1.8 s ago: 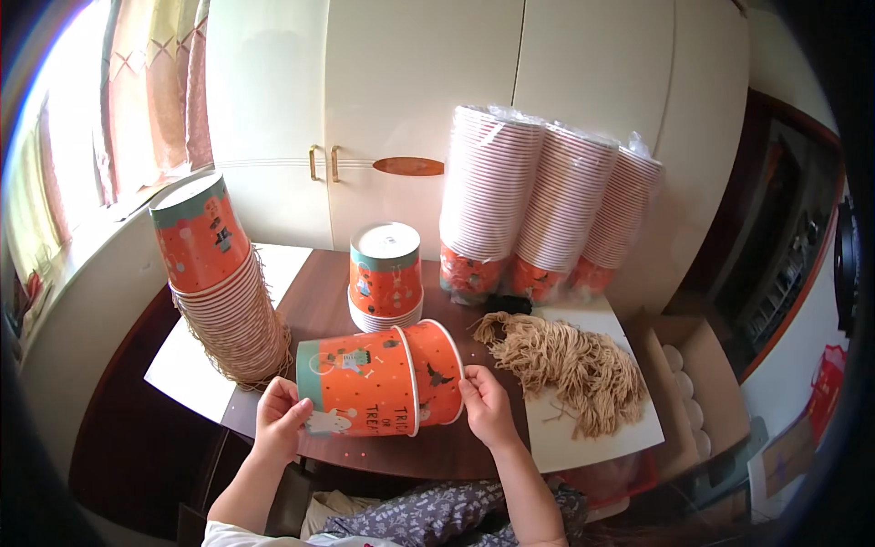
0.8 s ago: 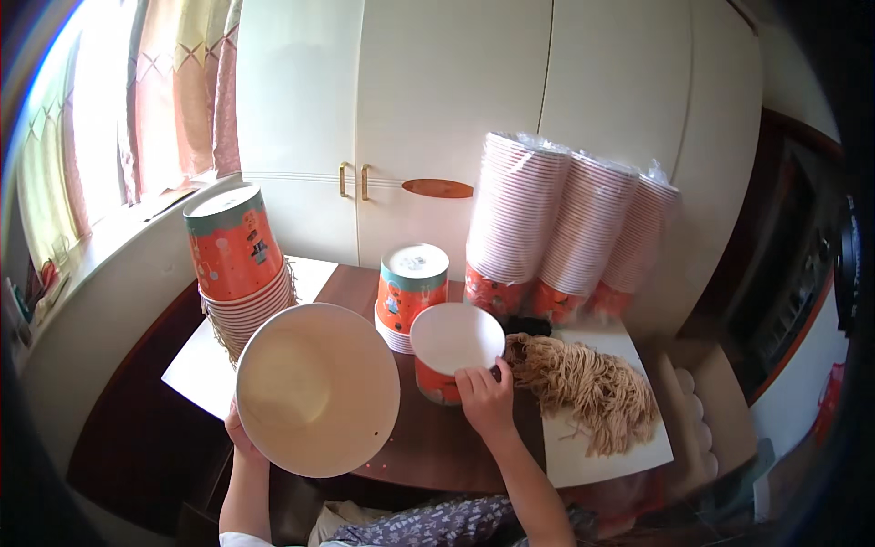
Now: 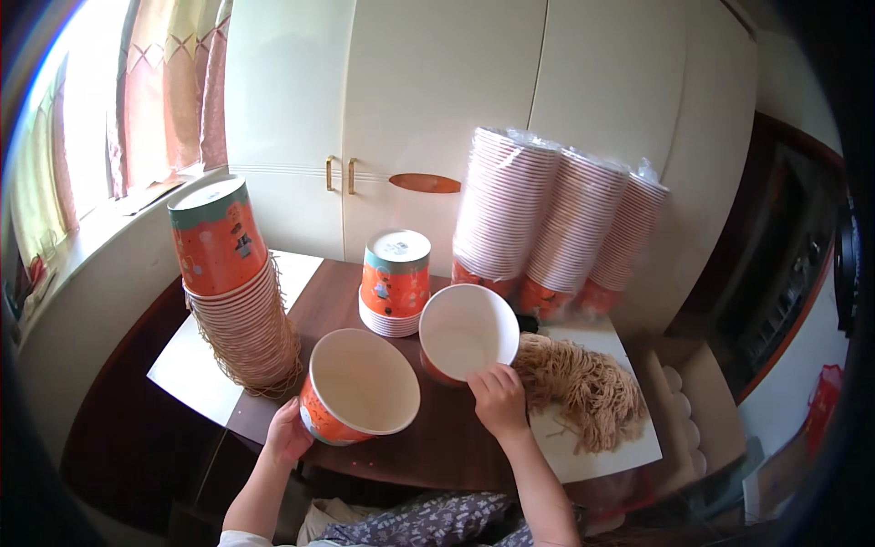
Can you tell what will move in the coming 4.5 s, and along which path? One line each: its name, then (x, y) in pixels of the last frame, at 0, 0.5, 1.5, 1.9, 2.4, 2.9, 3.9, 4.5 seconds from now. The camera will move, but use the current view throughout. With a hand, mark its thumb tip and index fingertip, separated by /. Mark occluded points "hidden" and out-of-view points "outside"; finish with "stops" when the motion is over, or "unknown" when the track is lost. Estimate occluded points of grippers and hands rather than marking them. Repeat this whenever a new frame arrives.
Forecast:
orange Halloween paper bucket: (468, 335) (479, 328) (468, 341) (467, 344) (463, 345) (464, 342) (456, 346) (453, 349)
left hand: (297, 398)/(313, 389) (297, 349)/(297, 334) (448, 275)/(440, 268) (444, 279)/(441, 271) (444, 288)/(446, 275) (431, 293)/(433, 286) (435, 293)/(437, 282) (430, 291)/(424, 288)
right hand: (475, 382)/(470, 377) (482, 406)/(474, 400) (470, 415)/(460, 411) (467, 418)/(458, 411) (471, 413)/(462, 408) (474, 405)/(468, 400) (462, 413)/(455, 407) (457, 416)/(449, 411)

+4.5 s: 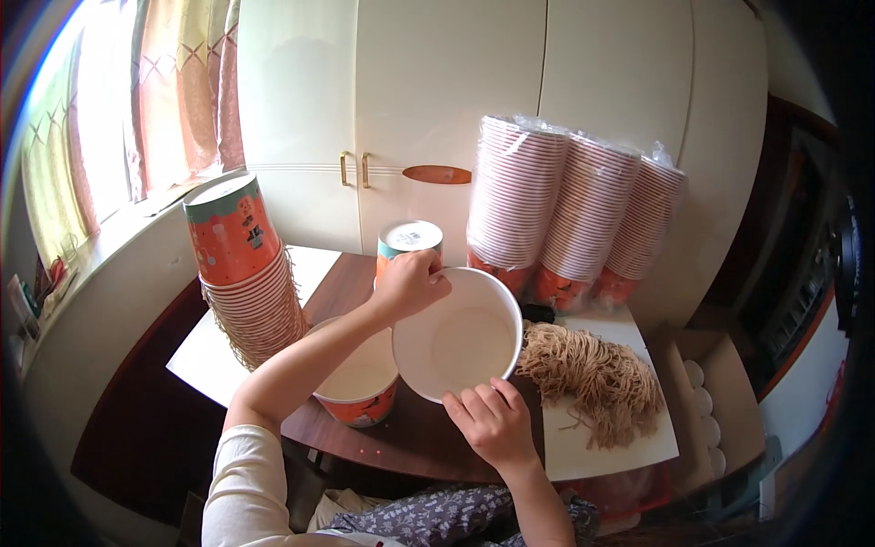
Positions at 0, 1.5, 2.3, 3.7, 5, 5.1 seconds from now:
orange Halloween paper bucket: (358, 379) (405, 391) (453, 401) (451, 390) (471, 432) (471, 432)
orange Halloween paper bucket: (458, 335) (476, 323) stops
piece of tan twine: hidden hidden (551, 373) (442, 422) (430, 411) (430, 412)
left hand: (437, 277)/(432, 275) (418, 443)/(408, 436) (540, 371)/(543, 353) (424, 402)/(446, 395) (412, 428)/(417, 405) (412, 428)/(417, 405)
right hand: (460, 404)/(453, 399) (549, 380)/(556, 378) (564, 354)/(564, 356) (459, 382)/(441, 388) (435, 406)/(440, 406) (435, 406)/(440, 406)

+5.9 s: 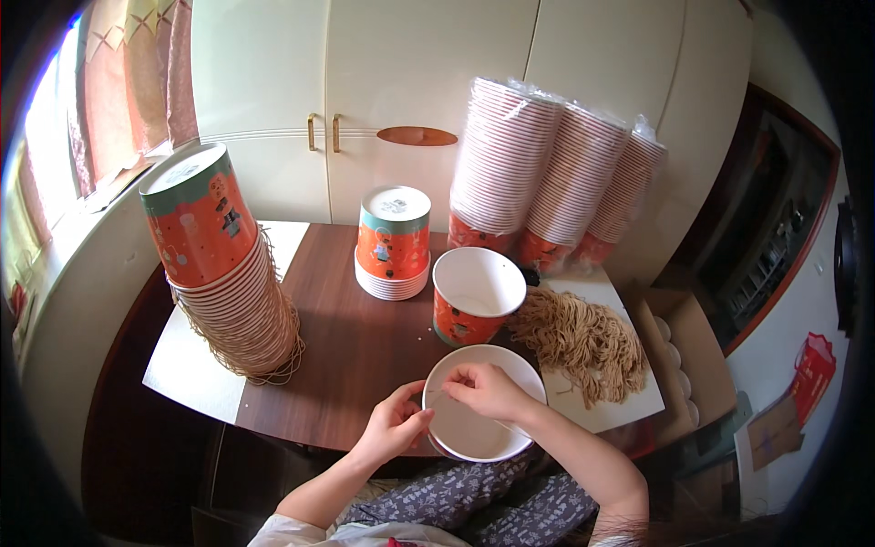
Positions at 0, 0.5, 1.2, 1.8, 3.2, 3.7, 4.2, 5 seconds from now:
orange Halloween paper bucket: hidden hidden (484, 411) (485, 412) (481, 421) (481, 421) (487, 389) (486, 372)
piece of tan twine: (489, 417) (490, 416) (484, 419) (479, 427) (478, 423) (434, 417) (393, 410) (419, 408)
right hand: (444, 385)/(444, 389) (443, 388)/(442, 392) (434, 389)/(434, 393) (436, 405)/(438, 408) (451, 376)/(444, 364) (383, 411)/(373, 399) (491, 436)/(481, 427) (467, 408)/(470, 408)

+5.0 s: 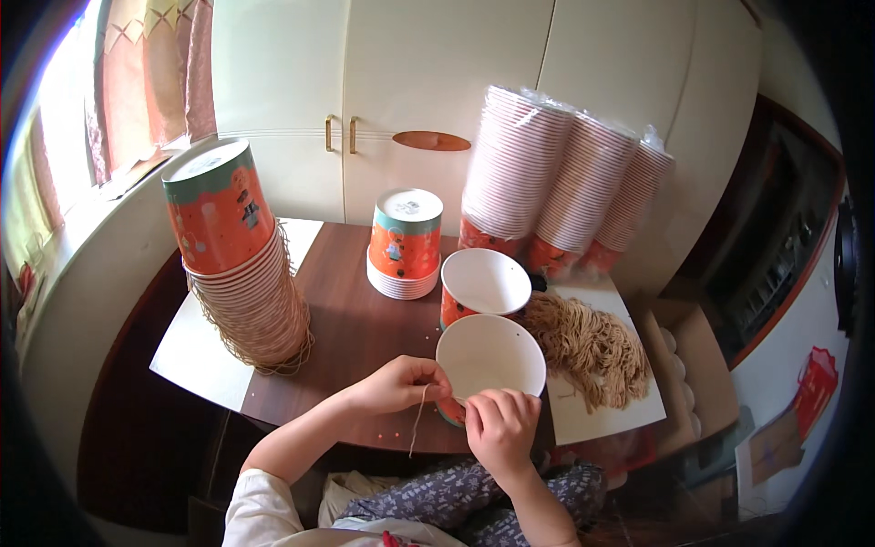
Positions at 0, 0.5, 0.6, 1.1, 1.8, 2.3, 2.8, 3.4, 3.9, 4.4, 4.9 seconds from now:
piece of tan twine: (422, 402) (431, 417) (436, 415) (435, 411) (446, 411) (453, 411) (454, 411) (452, 411) (448, 414) (447, 415) (456, 417)
right hand: (470, 404)/(473, 404) (448, 429)/(457, 427) (459, 420)/(466, 415) (460, 404)/(463, 397) (464, 390)/(468, 387) (464, 392)/(468, 388) (465, 392)/(468, 388) (463, 395)/(468, 391) (461, 398)/(470, 396) (459, 405)/(467, 405) (466, 401)/(472, 400)

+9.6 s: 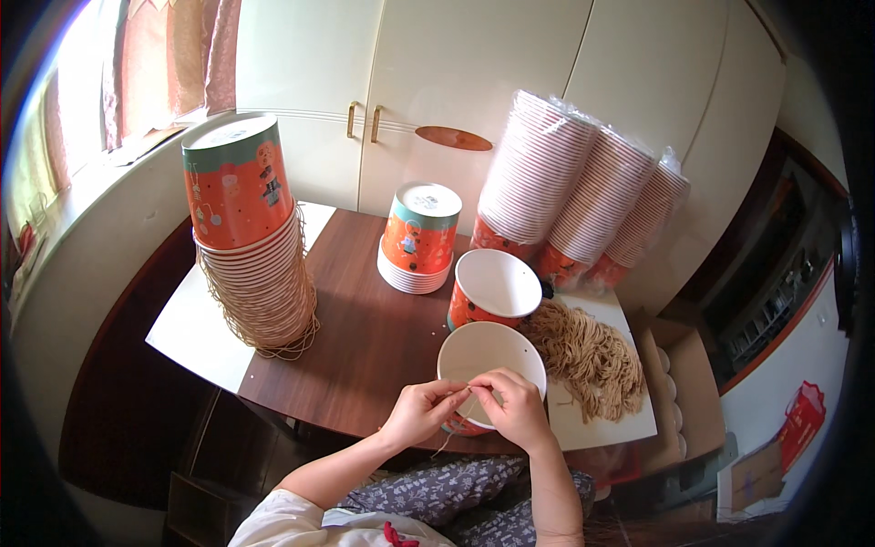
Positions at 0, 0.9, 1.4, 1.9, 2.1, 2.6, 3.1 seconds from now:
piece of tan twine: (459, 416) (460, 416) (459, 415) (463, 407) (458, 407) (458, 411) (460, 391)
left hand: (464, 394)/(466, 389) (455, 394)/(455, 397) (453, 395)/(452, 398) (445, 394)/(447, 396) (445, 391)/(446, 393) (440, 398)/(440, 395) (437, 399)/(436, 397)
right hand: (478, 388)/(478, 383) (467, 398)/(471, 392) (474, 394)/(474, 392) (496, 386)/(493, 375) (478, 399)/(483, 366) (459, 401)/(455, 391) (475, 386)/(475, 389)

